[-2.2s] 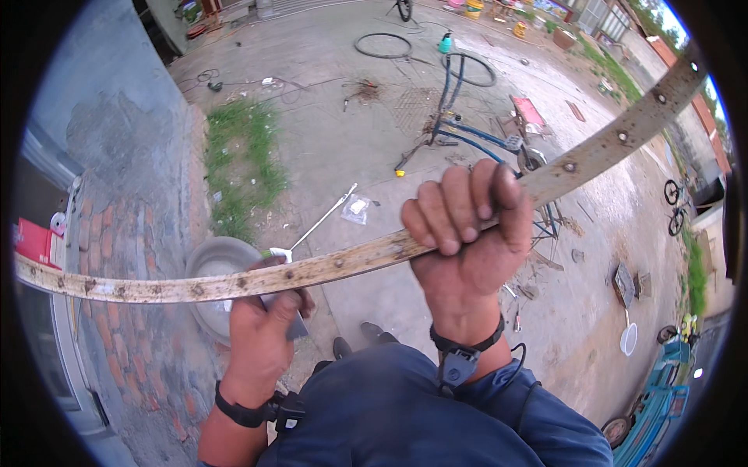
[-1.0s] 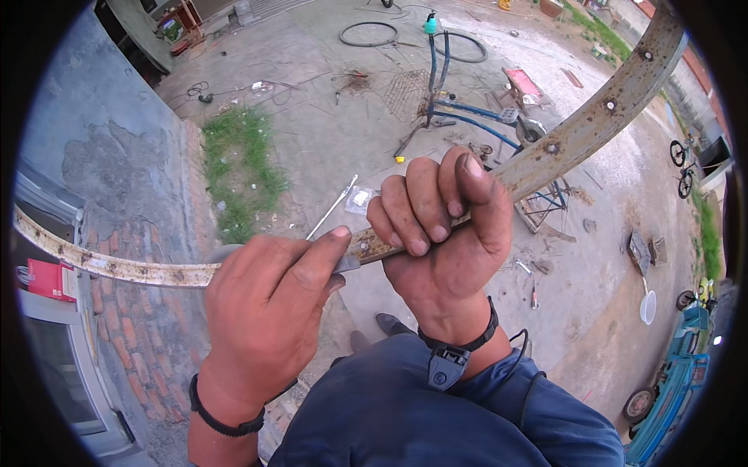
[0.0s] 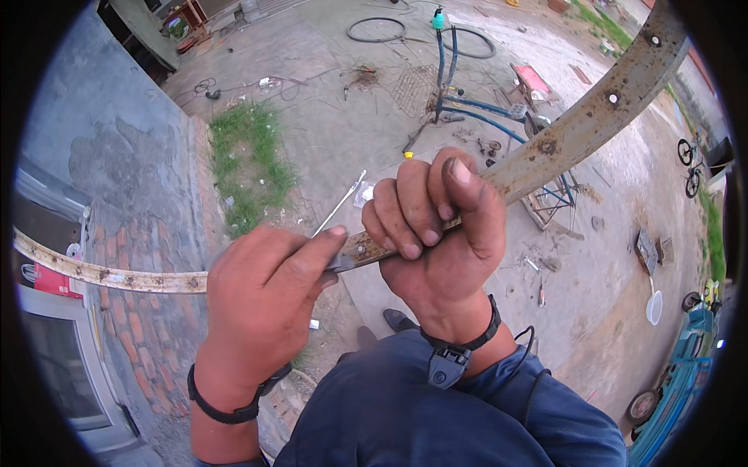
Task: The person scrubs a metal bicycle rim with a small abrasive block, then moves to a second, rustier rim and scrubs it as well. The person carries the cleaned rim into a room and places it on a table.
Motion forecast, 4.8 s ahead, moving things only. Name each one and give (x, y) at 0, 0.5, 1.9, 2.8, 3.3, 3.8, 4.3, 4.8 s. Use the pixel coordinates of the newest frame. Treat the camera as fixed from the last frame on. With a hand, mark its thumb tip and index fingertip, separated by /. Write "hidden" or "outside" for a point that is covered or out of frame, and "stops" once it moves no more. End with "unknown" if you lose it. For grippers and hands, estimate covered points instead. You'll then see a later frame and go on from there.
rusty metal bicycle rim: (362, 249) (370, 253) (345, 264) (367, 257) (371, 262) (360, 265) (346, 275) (349, 272)
small gray folded abrasive pad: (338, 262) (345, 265) (329, 269) (353, 259) (354, 262) (338, 270) (313, 271) (316, 267)
left hand: (333, 274)/(347, 230) (332, 280)/(347, 236) (323, 283)/(327, 244) (333, 275)/(339, 235) (339, 276)/(345, 237) (335, 279)/(338, 243) (315, 284)/(312, 244) (317, 280)/(318, 241)
right hand: (465, 152)/(451, 212) (470, 156)/(452, 215) (440, 166)/(432, 225) (441, 164)/(433, 221) (433, 184)/(434, 217) (430, 189)/(429, 220) (441, 191)/(434, 236) (440, 198)/(437, 231)

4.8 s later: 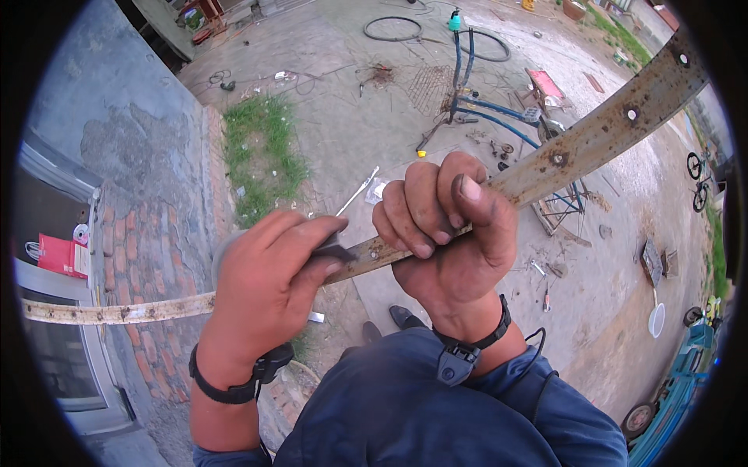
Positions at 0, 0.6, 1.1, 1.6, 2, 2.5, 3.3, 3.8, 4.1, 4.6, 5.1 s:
rusty metal bicycle rim: (374, 253) (367, 262) (365, 257) (368, 252) (362, 249) (364, 243) (354, 241) (311, 248) (362, 231) (374, 225) (384, 222)
small gray folded abrasive pad: (335, 251) (329, 258) (332, 255) (345, 250) (339, 262) (342, 257) (251, 316) (241, 290) (284, 303) (347, 240) (367, 240)
left hand: (335, 265)/(339, 225) (335, 268)/(339, 230) (334, 267)/(339, 226) (335, 266)/(339, 226) (339, 271)/(342, 232) (337, 264)/(342, 226) (255, 325)/(249, 309) (231, 302)/(223, 278) (285, 313)/(281, 292) (333, 257)/(344, 212) (351, 248)/(369, 201)
right hand: (466, 182)/(460, 216) (455, 186)/(452, 220) (446, 180)/(444, 217) (444, 172)/(443, 217) (446, 160)/(443, 211) (440, 156)/(439, 204) (506, 132)/(495, 182) (559, 104)/(528, 158) (502, 137)/(493, 181) (479, 144)/(473, 194) (464, 147)/(467, 190)

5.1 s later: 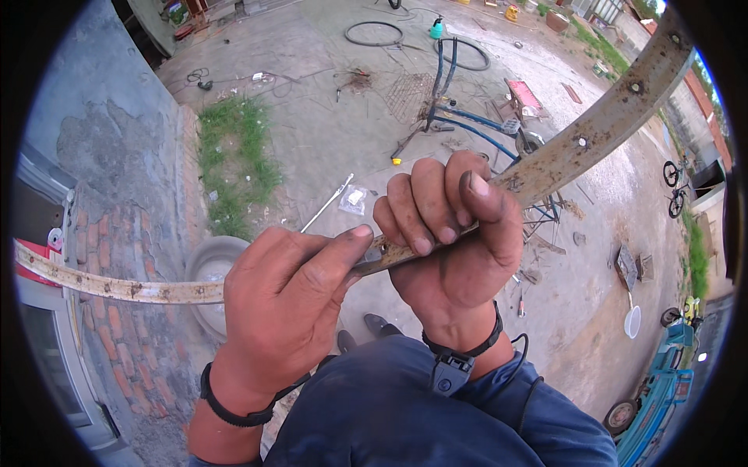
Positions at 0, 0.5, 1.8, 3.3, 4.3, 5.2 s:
rusty metal bicycle rim: (383, 253) (385, 260) (375, 263) (357, 291) (362, 285) (365, 287)
small gray folded abrasive pad: (361, 267) (361, 267) (342, 265) (320, 300) (337, 290) (324, 299)
left hand: (343, 273)/(366, 229) (338, 277)/(358, 233) (336, 276)/(344, 234) (307, 312)/(315, 282) (320, 301)/(335, 272) (305, 309)/(319, 284)
right hand: (473, 179)/(468, 220) (461, 184)/(457, 223) (453, 197)/(452, 229) (472, 209)/(469, 242) (454, 203)/(457, 239) unknown

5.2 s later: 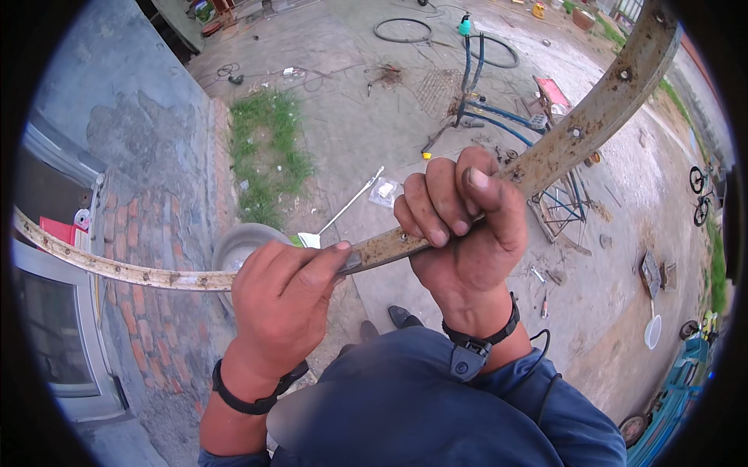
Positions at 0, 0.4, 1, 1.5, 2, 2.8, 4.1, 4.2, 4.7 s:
rusty metal bicycle rim: (387, 242) (388, 243) (384, 239) (369, 251) (367, 245) (356, 242) (358, 245) (371, 237) (353, 252)
small gray folded abrasive pad: (348, 262) (365, 251) (361, 245) (326, 260) (320, 257) (333, 246) (327, 258) (354, 248) (328, 263)
left hand: (330, 273)/(345, 244) (351, 268)/(362, 232) (347, 260)/(360, 223) (320, 271)/(328, 237) (317, 267)/(322, 235) (325, 258)/(331, 225) (323, 269)/(328, 235) (338, 262)/(344, 228) (320, 278)/(325, 249)

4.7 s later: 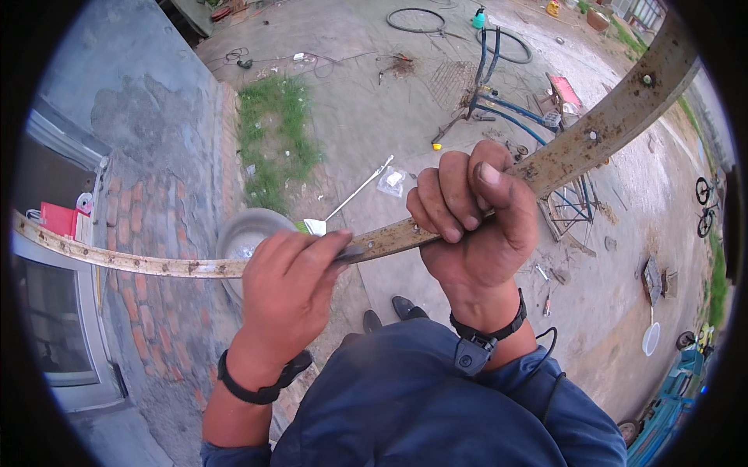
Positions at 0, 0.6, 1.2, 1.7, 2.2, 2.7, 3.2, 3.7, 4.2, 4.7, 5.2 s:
rusty metal bicycle rim: (383, 242) (370, 244) (370, 247) (368, 253) (356, 256) (360, 257) (361, 255) (361, 251) (359, 249) (359, 248) (371, 239)
small gray folded abrasive pad: (349, 252) (303, 261) (338, 255) (331, 256) (297, 257) (309, 256) (329, 253) (323, 260) (316, 262) (327, 258) (351, 247)
left hand: (339, 268)/(348, 237) (293, 272)/(291, 253) (324, 272)/(331, 243) (324, 268)/(328, 239) (296, 267)/(301, 241) (310, 264)/(316, 235) (318, 267)/(324, 239) (317, 271)/(317, 247) (316, 272)/(315, 248) (318, 270)/(321, 247) (340, 260)/(343, 235)
right hand: (490, 164)/(489, 203) (522, 165)/(518, 199) (512, 166)/(510, 200) (508, 169)/(507, 201) (503, 177)/(503, 208) (505, 173)/(505, 203) (491, 168)/(493, 199) (505, 168)/(505, 199) (512, 162)/(508, 200) (507, 160)/(505, 196) (504, 154)/(505, 191)

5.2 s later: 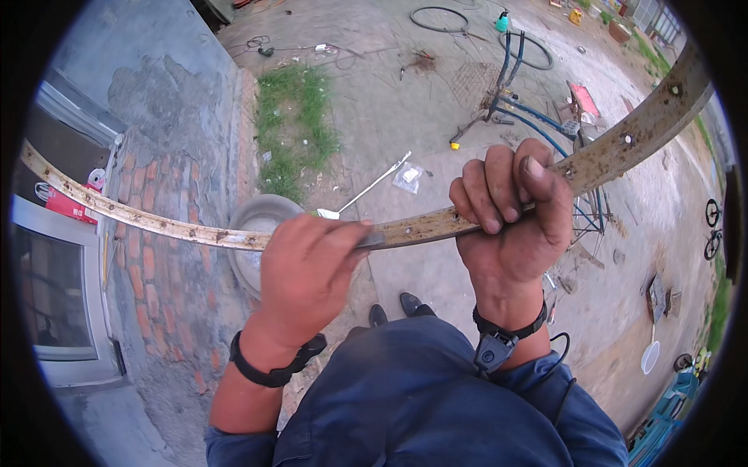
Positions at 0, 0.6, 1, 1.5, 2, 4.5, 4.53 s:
rusty metal bicycle rim: (395, 232) (394, 220) (402, 228) (383, 234) (365, 214) (475, 219) (477, 221)
small gray folded abrasive pad: (369, 239) (273, 294) (273, 286) (284, 291) (278, 297) (297, 156) (300, 154)
left hand: (357, 252)/(363, 227) (269, 291)/(265, 272) (263, 279)/(262, 263) (268, 268)/(270, 252) (280, 288)/(276, 277) (303, 150)/(300, 148) (305, 148)/(302, 145)
right hand: (533, 156)/(530, 193) (598, 164)/(575, 198) (610, 180)/(581, 210) (588, 174)/(559, 210) (589, 183)/(573, 216) (498, 238)/(500, 246) (500, 240)/(502, 247)

